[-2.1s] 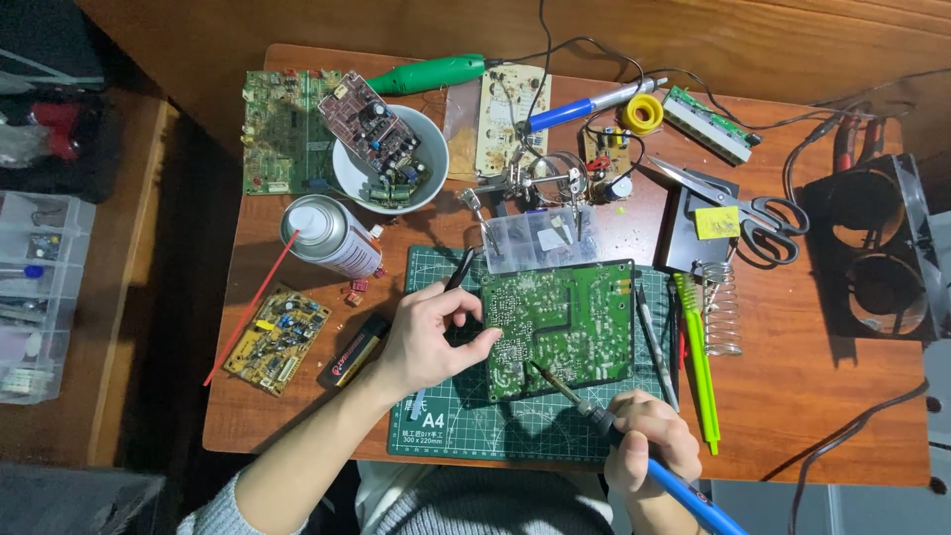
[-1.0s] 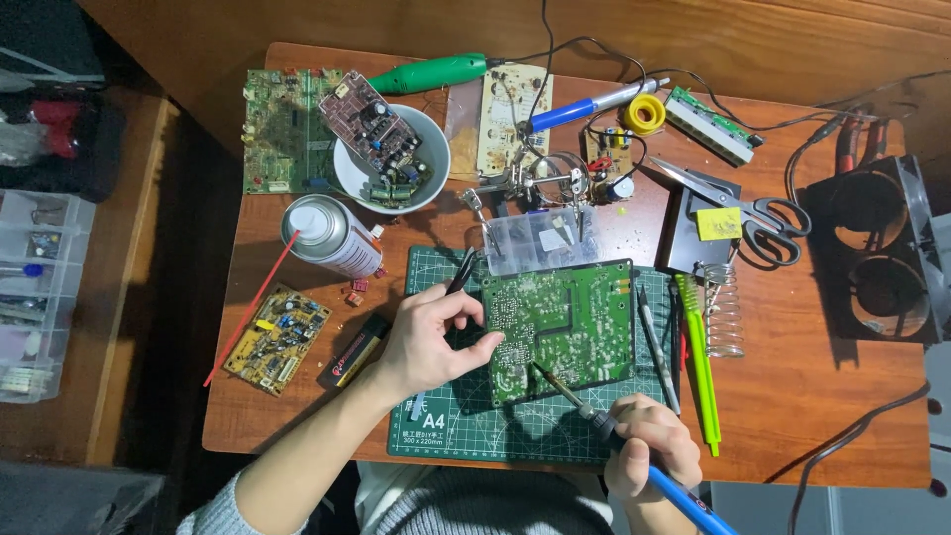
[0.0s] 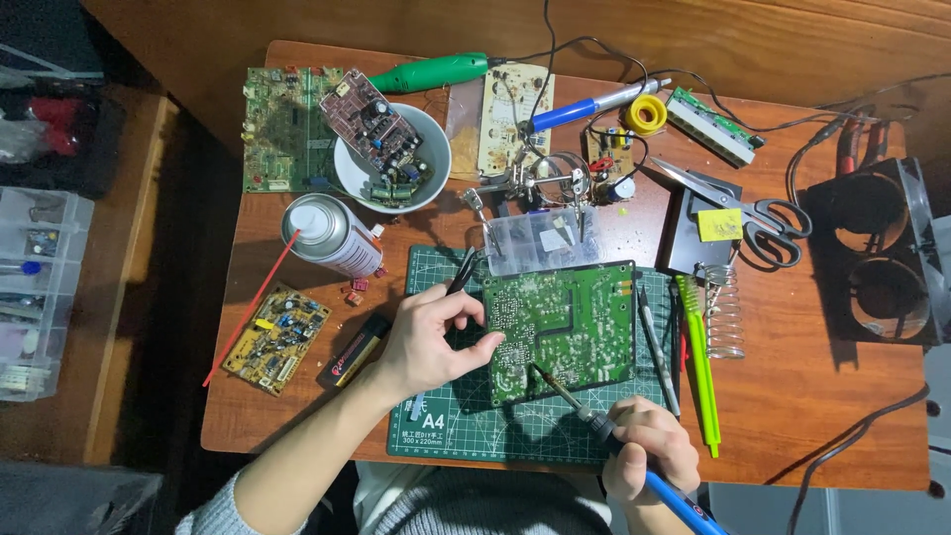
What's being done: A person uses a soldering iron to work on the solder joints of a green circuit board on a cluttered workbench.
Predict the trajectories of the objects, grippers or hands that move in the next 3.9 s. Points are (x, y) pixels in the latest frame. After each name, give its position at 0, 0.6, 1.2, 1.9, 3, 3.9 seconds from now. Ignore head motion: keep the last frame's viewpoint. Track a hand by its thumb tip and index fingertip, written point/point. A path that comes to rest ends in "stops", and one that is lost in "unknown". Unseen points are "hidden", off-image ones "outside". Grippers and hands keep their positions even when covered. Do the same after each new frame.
blue-handled soldering iron: (635, 455) (635, 455) (635, 456) (634, 456) (633, 455) (643, 483)
right hand: (633, 445)/(622, 435) (635, 446)/(622, 435) (632, 444)/(620, 433) (635, 450)/(620, 433) (633, 447)/(619, 432) (638, 469)/(623, 471)

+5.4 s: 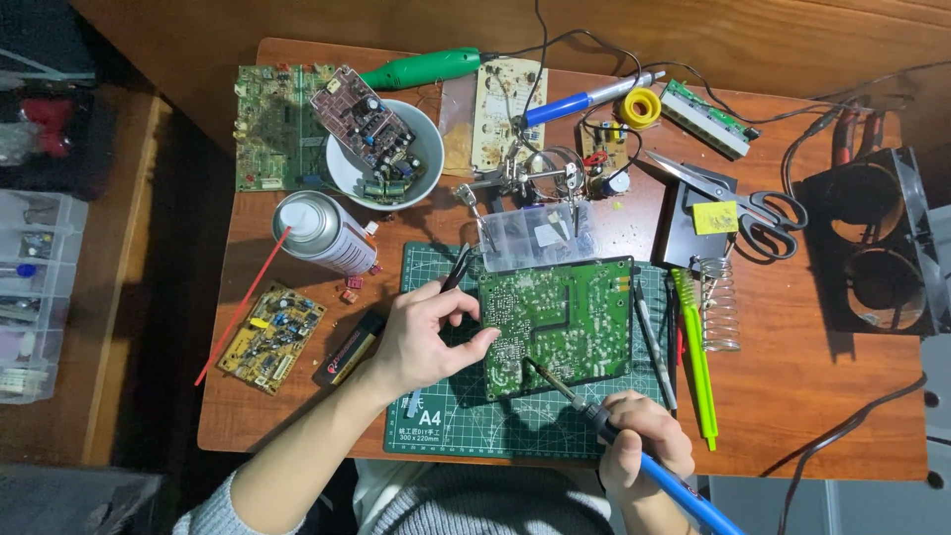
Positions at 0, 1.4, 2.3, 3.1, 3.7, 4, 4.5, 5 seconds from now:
right hand: (630, 437)/(619, 424) (638, 418)/(624, 422) (637, 424)/(621, 427) (632, 433)/(618, 431) (633, 433)/(619, 430) (635, 435)/(619, 430) (632, 431)/(618, 429) (628, 430)/(616, 428)

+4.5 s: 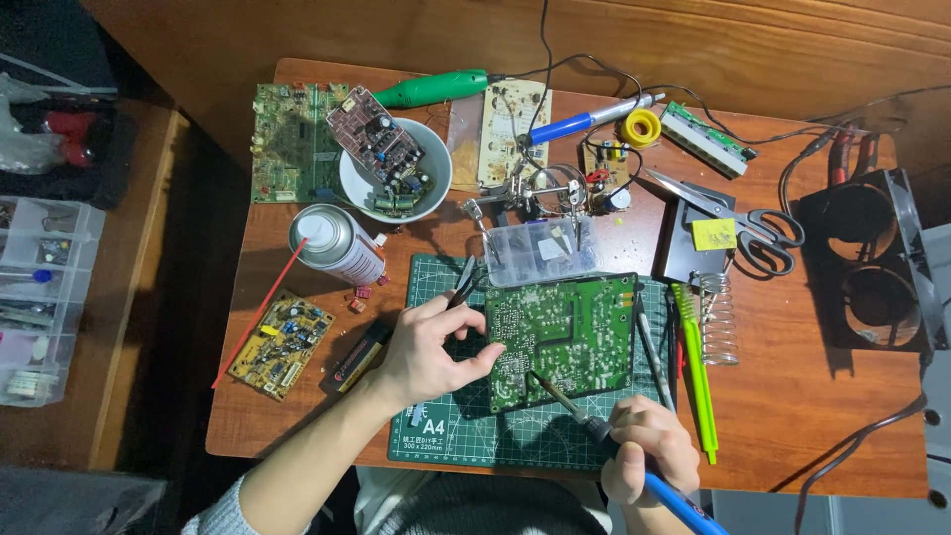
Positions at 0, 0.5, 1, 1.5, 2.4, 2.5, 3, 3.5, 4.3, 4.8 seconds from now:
blue-handled soldering iron: (630, 456) (630, 455) (633, 458) (647, 467) (709, 495) (705, 495) (698, 491) stops
left hand: (499, 349)/(480, 338) (499, 348)/(480, 337) (499, 348)/(480, 337) (499, 345)/(482, 332) (497, 337)/(485, 321) stops
right hand: (632, 442)/(619, 440) (628, 441)/(616, 439) (634, 444)/(620, 442) (659, 461)/(638, 454) (700, 467)/(681, 473) (691, 462)/(675, 469) (686, 462)/(669, 469) (683, 452)/(668, 459) (682, 457)/(664, 463) (693, 470)/(673, 471)

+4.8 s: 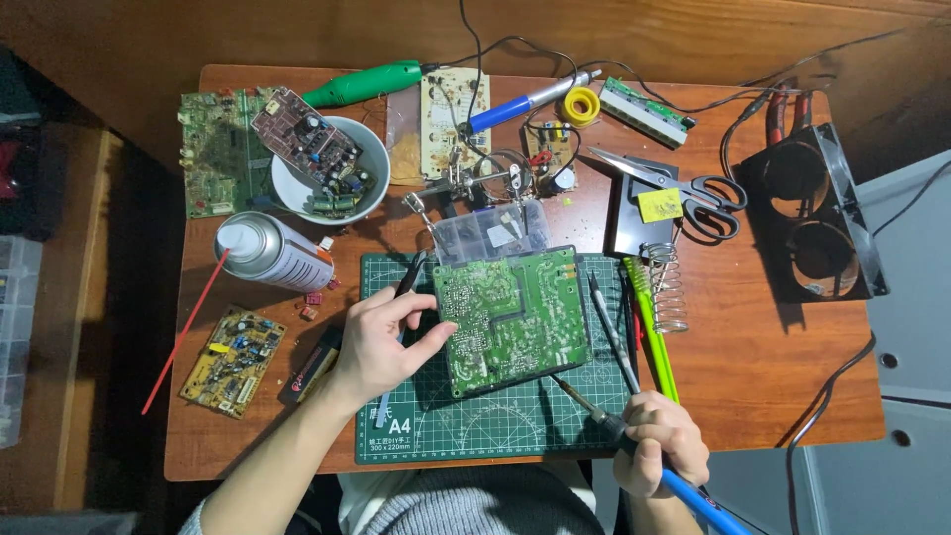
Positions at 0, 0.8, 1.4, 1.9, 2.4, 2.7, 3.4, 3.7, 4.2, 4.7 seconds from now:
blue-handled soldering iron: (649, 458) (596, 444) (585, 438) (571, 432) (560, 431) (561, 432) (568, 431) (564, 430) (567, 433) (574, 432)
right hand: (646, 438)/(631, 441) (607, 446)/(590, 439) (596, 440)/(583, 431) (573, 440)/(566, 430) (561, 439)/(553, 428) (566, 444)/(556, 431) (573, 442)/(565, 429) (564, 439)/(558, 427) (573, 444)/(563, 433) (576, 436)/(566, 424)

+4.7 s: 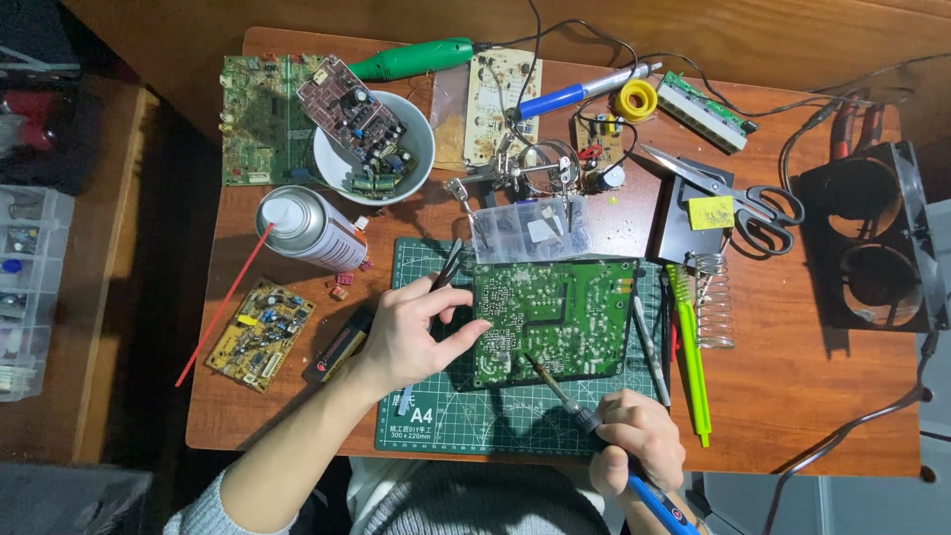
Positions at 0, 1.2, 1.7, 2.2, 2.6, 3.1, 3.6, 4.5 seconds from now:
blue-handled soldering iron: (611, 444) (615, 446) (612, 445) (615, 447) (619, 448) (636, 451) stops
right hand: (615, 450)/(600, 434) (618, 448)/(603, 431) (616, 452)/(600, 430) (611, 444)/(599, 426) (613, 445)/(597, 426) (635, 441)/(617, 426) stops

